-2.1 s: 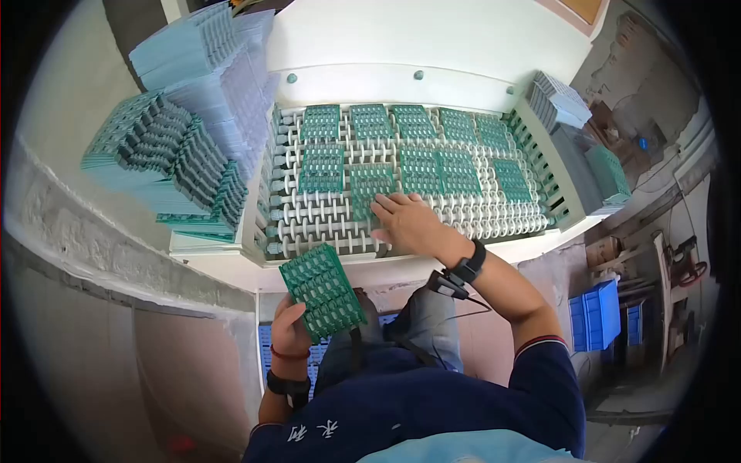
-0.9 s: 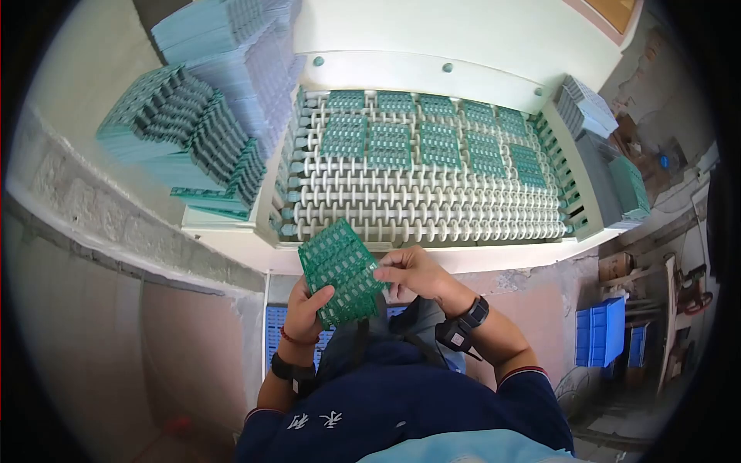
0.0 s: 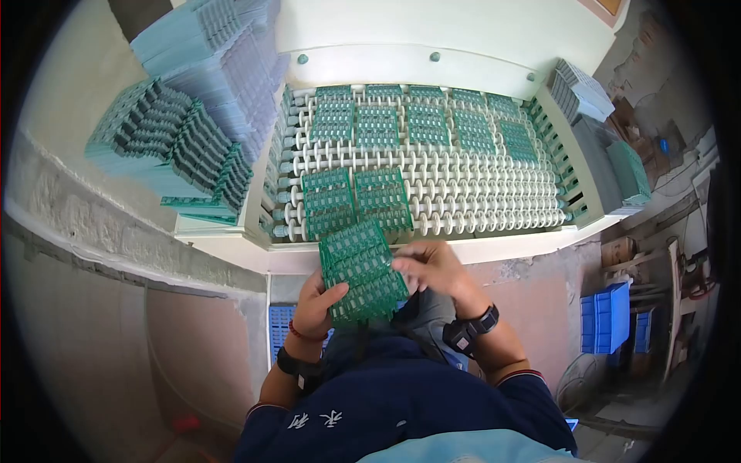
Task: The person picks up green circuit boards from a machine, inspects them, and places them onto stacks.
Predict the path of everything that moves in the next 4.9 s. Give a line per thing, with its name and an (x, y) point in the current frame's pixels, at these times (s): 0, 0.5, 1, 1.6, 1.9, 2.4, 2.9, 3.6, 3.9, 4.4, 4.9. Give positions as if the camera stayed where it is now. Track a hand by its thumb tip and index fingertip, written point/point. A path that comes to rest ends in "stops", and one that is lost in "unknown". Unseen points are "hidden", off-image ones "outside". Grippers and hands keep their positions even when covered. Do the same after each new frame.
stack of green circuit boards: (360, 275) (378, 265) (412, 259) (396, 266) (399, 262) (383, 273) (341, 295) (331, 278) (340, 259) (322, 269) (331, 274)
green circuit board: (364, 266) (465, 171) stops
green circuit board: hidden (485, 183) (481, 134) stops
green circuit board: hidden hidden (447, 227) (537, 164) stops
green circuit board: hidden hidden hidden hidden (444, 262) (435, 281) (443, 217) (337, 142) stops
green circuit board: hidden hidden hidden hidden hidden hidden hidden (337, 272) (348, 247) (402, 144) (402, 144)
green circuit board: hidden hidden hidden hidden hidden hidden hidden hidden hidden (422, 189) (484, 181)
left hand: (344, 284)/(351, 259) (358, 271)/(365, 248) (401, 257)/(406, 238) (381, 268)/(387, 246) (384, 264)/(388, 245) (352, 289)/(374, 261) (312, 311)/(322, 281) (318, 289)/(318, 265) (329, 264)/(326, 240) (313, 277)/(311, 261) (319, 282)/(318, 266)
right hand: (398, 257)/(401, 261) (501, 187)/(503, 193) (475, 245)/(470, 247) (505, 213)/(509, 207) (427, 268)/(425, 275) (412, 280)/(408, 286) (454, 240)/(450, 242) (364, 263)/(367, 266) (375, 243)/(379, 250) (440, 189)/(446, 199) (501, 180)/(504, 190)

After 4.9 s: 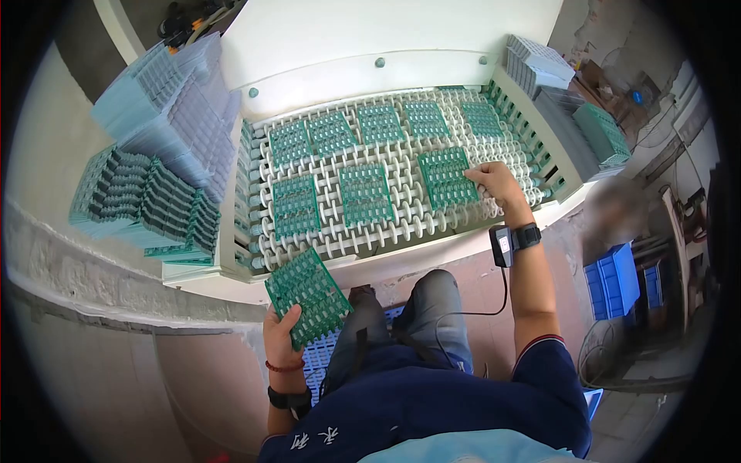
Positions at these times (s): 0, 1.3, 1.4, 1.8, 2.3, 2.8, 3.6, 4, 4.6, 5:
stack of green circuit boards: (308, 296) (326, 292) (329, 293) (293, 314) (303, 301) (299, 287) (323, 281) (335, 278) (329, 290) (325, 298)
green circuit board: (447, 177) (386, 109) stops
green circuit board: hidden hidden (331, 291) (355, 236) (299, 174) stops
green circuit board: hidden hidden hidden hidden (301, 298) (324, 267) (347, 145) stops
green circuit board: hidden hidden hidden hidden hidden hidden (425, 180) (440, 119) stops
left hand: (298, 306)/(295, 291) (316, 303)/(313, 283) (318, 303)/(315, 283) (266, 336)/(281, 305) (288, 314)/(289, 289) (302, 287)/(295, 267) unknown
right hand: (465, 172)/(470, 181) (394, 262)/(393, 262) (363, 293)/(366, 292) (384, 238)/(384, 244) (337, 267)/(345, 275) (346, 263)/(355, 268) (447, 180)/(455, 182) (442, 218)/(441, 216) (524, 154)/(522, 162) (538, 151)/(540, 158)

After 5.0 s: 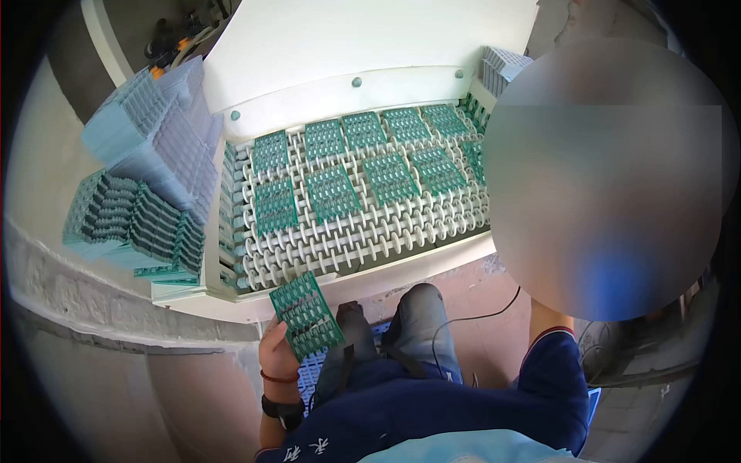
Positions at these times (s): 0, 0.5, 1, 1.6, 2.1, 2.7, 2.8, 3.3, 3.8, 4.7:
stack of green circuit boards: (307, 315) (284, 331) (305, 310) (303, 298) (271, 322) (284, 320) (284, 320) (299, 318) (276, 285) (283, 257)
green circuit board: (477, 161) (472, 149) (466, 135) stops
green circuit board: hidden (314, 261) (279, 226) stops
green circuit board: hidden hidden (326, 310) (313, 291) (320, 214) stops
green circuit board: hidden hidden hidden hidden (337, 220) (385, 185) stops
green circuit board: hidden hidden hidden hidden hidden (455, 178) (473, 172) (476, 168) (458, 143) (458, 143)
left hand: (284, 319)/(294, 299) (267, 351)/(280, 322) (281, 326)/(285, 305) (281, 313)/(284, 297) (266, 324)/(268, 312) (276, 322)/(277, 310) (276, 324)/(277, 312) (274, 318)/(286, 306) (267, 284)/(266, 271) (269, 256)/(265, 241)
right hand: (515, 160)/(518, 167) (350, 269)/(347, 269) (325, 297)/(330, 302) (330, 295)/(331, 296) (365, 219)/(370, 222) (474, 178)/(480, 178) (488, 174)/(492, 175) (463, 188)/(467, 183) (428, 201)/(433, 182) (577, 149)/(589, 129)

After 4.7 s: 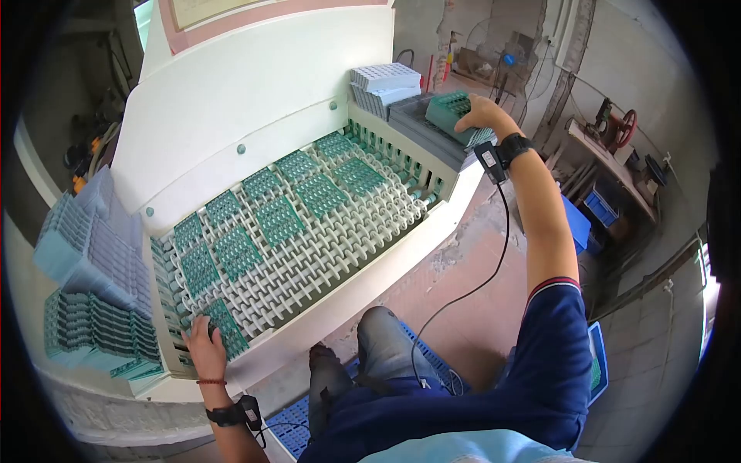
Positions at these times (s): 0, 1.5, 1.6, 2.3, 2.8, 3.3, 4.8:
stack of green circuit boards: (222, 329) (187, 300) stops
stack of green circuit boards: (453, 115) (232, 356) (231, 359) (238, 353) (241, 365) (248, 365) (240, 374)
green circuit board: hidden (212, 349) (218, 324) (199, 234) stops
green circuit board: hidden hidden hidden (218, 308) (226, 215) stops
green circuit board: hidden hidden hidden hidden (271, 228) (249, 202) (249, 202)
green circuit board: hidden hidden hidden hidden hidden (357, 187) (302, 182)
left hand: (213, 332)/(205, 319) (228, 367)/(220, 350) (223, 371)/(217, 355) (234, 365)/(230, 349) (239, 377)/(234, 363) (241, 378)/(238, 363) (237, 382)/(233, 365)
right hand: (459, 131)/(468, 106) (264, 332)/(270, 332) (262, 311)/(267, 314) (275, 296)/(278, 300) (344, 211)/(355, 217) (364, 209)/(372, 205) (266, 327)/(272, 328)

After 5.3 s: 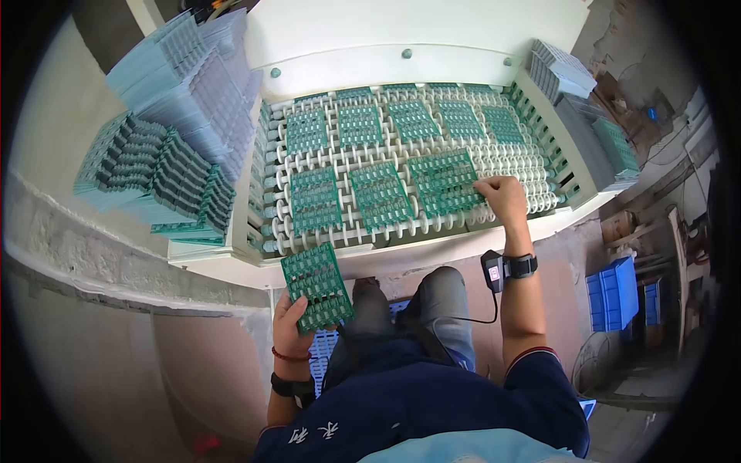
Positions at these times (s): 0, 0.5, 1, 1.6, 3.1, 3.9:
stack of green circuit boards: (317, 287) (364, 266) (355, 280) (362, 274) (352, 269) (356, 282)
green circuit board: (452, 179) (502, 161) stops
green circuit board: hidden hidden (527, 158) (516, 126) stops
green circuit board: hidden hidden hidden (379, 266) (345, 149) (345, 149)
green circuit board: hidden hidden hidden hidden (389, 228) (439, 135)
left hand: (306, 298)/(310, 278) (344, 287)/(345, 261) (321, 297)/(335, 267) (348, 296)/(345, 269) (346, 283)/(346, 256) (322, 294)/(335, 270)
right hand: (478, 184)/(483, 185) (423, 259)/(420, 250) (546, 178)/(543, 182) (394, 290)/(391, 290) (423, 235)/(418, 237) (550, 187)/(553, 192)

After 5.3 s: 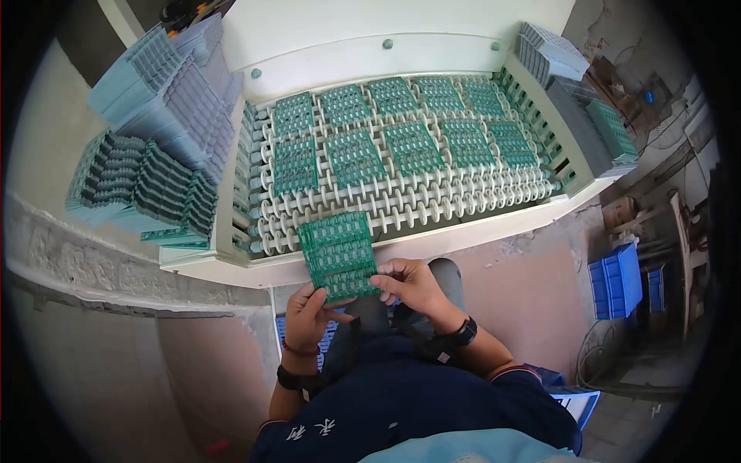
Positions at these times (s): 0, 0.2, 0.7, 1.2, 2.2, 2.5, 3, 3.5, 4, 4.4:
stack of green circuit boards: (338, 256) (334, 255) (286, 231) (311, 210) (336, 186) stops
green circuit board: hidden hidden (400, 208) (449, 176) stops
green circuit board: hidden hidden hidden (495, 183) (509, 163) stops
stack of green circuit boards: (611, 128) (611, 128) (611, 128) (611, 128) (616, 122) (575, 119) (345, 256) (355, 273) (325, 287) (299, 286)
green circuit board: hidden hidden hidden hidden hidden hidden hidden (475, 154) (540, 152) (543, 181)
left hand: (321, 290)/(337, 279) (321, 287)/(333, 277) (307, 252)/(281, 226) (323, 235)/(306, 208) (303, 246)/(283, 220) (318, 273)/(308, 240) (338, 277)/(337, 243) (318, 291)/(326, 254) (308, 303)/(318, 275) (286, 300)/(293, 271)
right hand: (373, 279)/(372, 280) (373, 277)/(375, 277) (433, 220)/(432, 225) (524, 195)/(528, 193) (609, 150)/(633, 123) (566, 164)/(600, 116) (366, 297)/(384, 225) (505, 171)/(502, 177) (562, 165)/(562, 168) (565, 216)/(559, 219)

